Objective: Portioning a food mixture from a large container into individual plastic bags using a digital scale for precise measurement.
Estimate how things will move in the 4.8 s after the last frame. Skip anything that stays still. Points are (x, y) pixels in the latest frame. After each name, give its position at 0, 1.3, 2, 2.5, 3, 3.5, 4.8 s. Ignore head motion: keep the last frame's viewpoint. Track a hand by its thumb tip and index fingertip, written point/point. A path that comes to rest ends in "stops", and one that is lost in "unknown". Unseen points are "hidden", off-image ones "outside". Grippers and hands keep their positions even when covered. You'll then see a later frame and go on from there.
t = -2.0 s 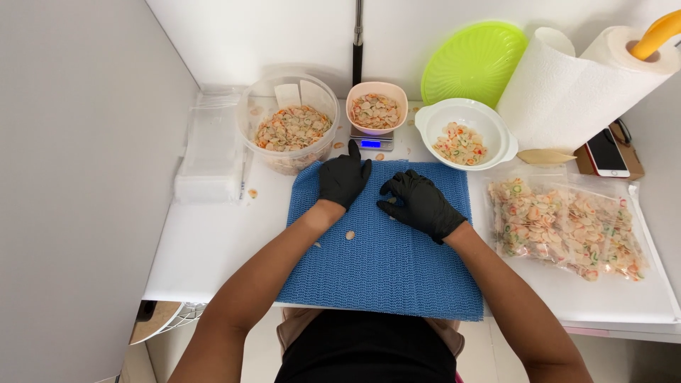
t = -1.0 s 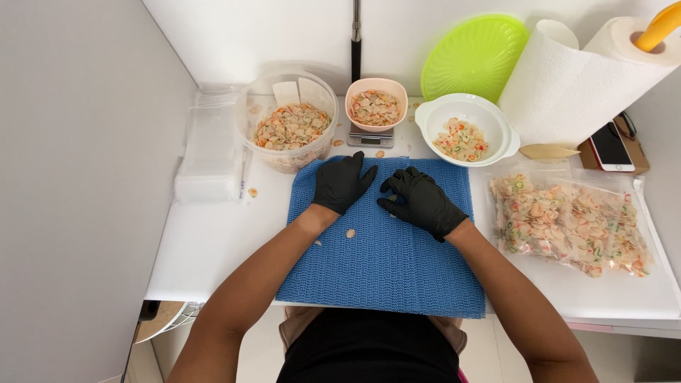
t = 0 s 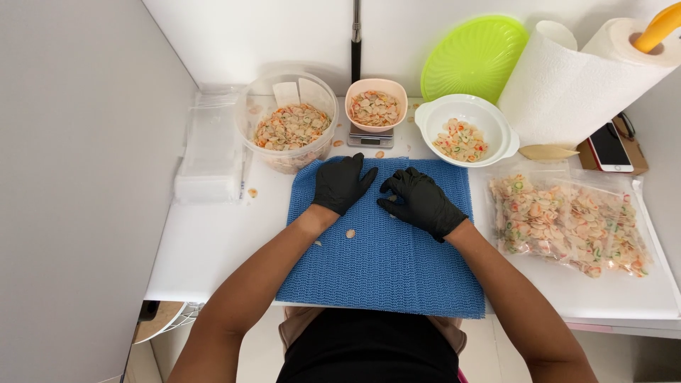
small pink bowl: (376, 105) (376, 105) (376, 105) (376, 105) (375, 105) (382, 141) (376, 167)
left hand: (379, 171)/(361, 159) (380, 171)/(361, 158) (379, 171)/(361, 159) (383, 174)/(370, 162) (381, 185)/(369, 185) (339, 163)/(328, 150) (159, 119)/(163, 108)
right hand: (380, 198)/(382, 191) (381, 199)/(382, 191) (381, 198)/(382, 191) (381, 198)/(384, 190) (382, 137)/(381, 119) (391, 171)/(389, 169) (382, 197)/(386, 174)

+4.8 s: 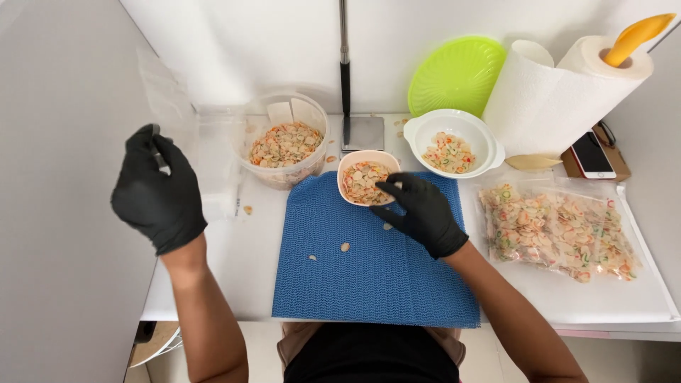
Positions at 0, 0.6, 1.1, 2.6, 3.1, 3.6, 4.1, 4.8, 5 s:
clear plastic bag: (168, 109) (342, 163) (341, 181) (335, 208) (338, 194) (346, 185) stops
left hand: (155, 138)/(159, 126) (328, 150)/(329, 127) (360, 175)/(351, 132) (357, 234)/(369, 184) (360, 211)/(355, 153) (368, 203)/(360, 150) (366, 195)/(347, 150) stops
right hand: (375, 206)/(378, 184) (387, 158)/(393, 137) (375, 170)/(372, 160) (349, 220)/(344, 206) (390, 163)/(387, 157) (374, 184)/(371, 175) (376, 174)/(375, 170) (366, 186)/(365, 178) (369, 178)/(371, 168)

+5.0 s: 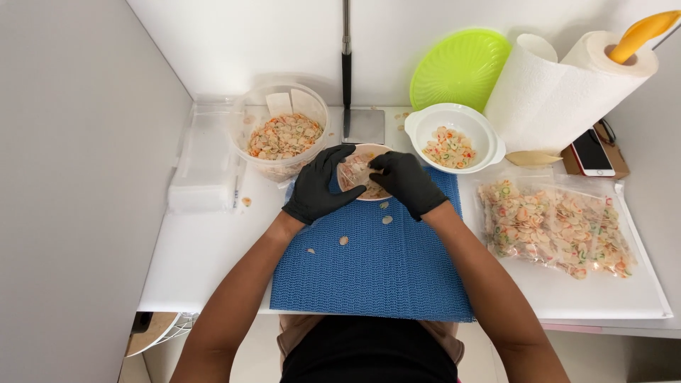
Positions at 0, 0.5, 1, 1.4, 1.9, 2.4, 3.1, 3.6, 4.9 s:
right hand: (369, 173)/(372, 163) (373, 163)/(376, 154) (375, 170)/(377, 166) (377, 175)/(382, 167) (367, 159)/(373, 151) (368, 183)/(369, 175) (364, 160)/(367, 153) (370, 179)/(371, 166) (364, 161)/(363, 156)

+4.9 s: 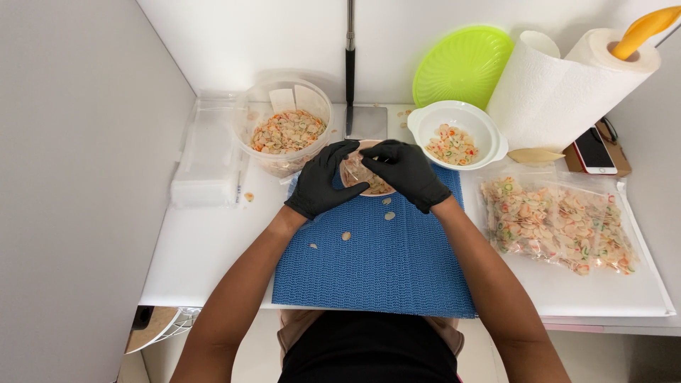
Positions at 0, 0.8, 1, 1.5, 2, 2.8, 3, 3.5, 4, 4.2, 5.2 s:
right hand: (367, 157)/(366, 151) (376, 153)/(380, 141) (377, 152)/(377, 144) (375, 170)/(377, 163) (371, 180)/(372, 169) (370, 155)/(369, 149) (380, 161)/(378, 154) (380, 161)/(386, 154) (375, 179)/(377, 173) (371, 181)/(373, 177) (372, 177)/(373, 168)

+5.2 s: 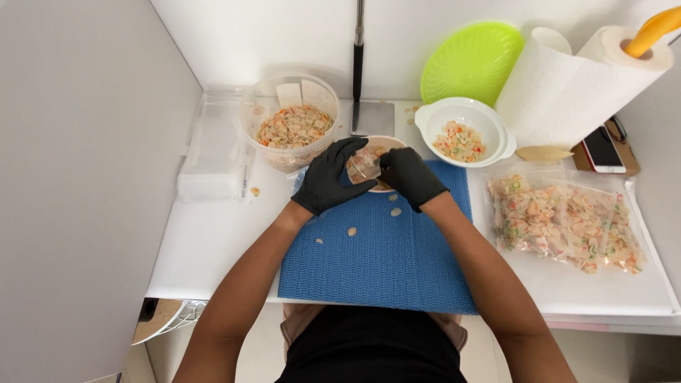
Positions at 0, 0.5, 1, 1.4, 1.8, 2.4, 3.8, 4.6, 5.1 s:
right hand: (377, 174)/(379, 166) (382, 156)/(380, 149) (380, 171)/(384, 164) (377, 155)/(376, 149) (386, 160)/(388, 150) (382, 169)/(385, 158) (385, 155)/(388, 149) (381, 162)/(383, 157) (383, 153)/(386, 145)

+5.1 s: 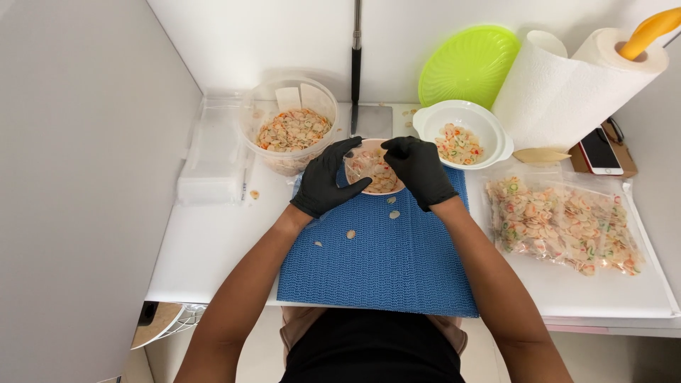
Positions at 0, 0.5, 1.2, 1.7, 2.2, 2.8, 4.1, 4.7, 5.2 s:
right hand: (381, 155)/(384, 147) (377, 167)/(378, 159) (378, 145)/(382, 137) (374, 176)/(377, 171) (383, 144)/(385, 137) (383, 157)/(388, 149) (380, 161)/(382, 153) (380, 157)/(387, 152) (370, 185)/(372, 176)

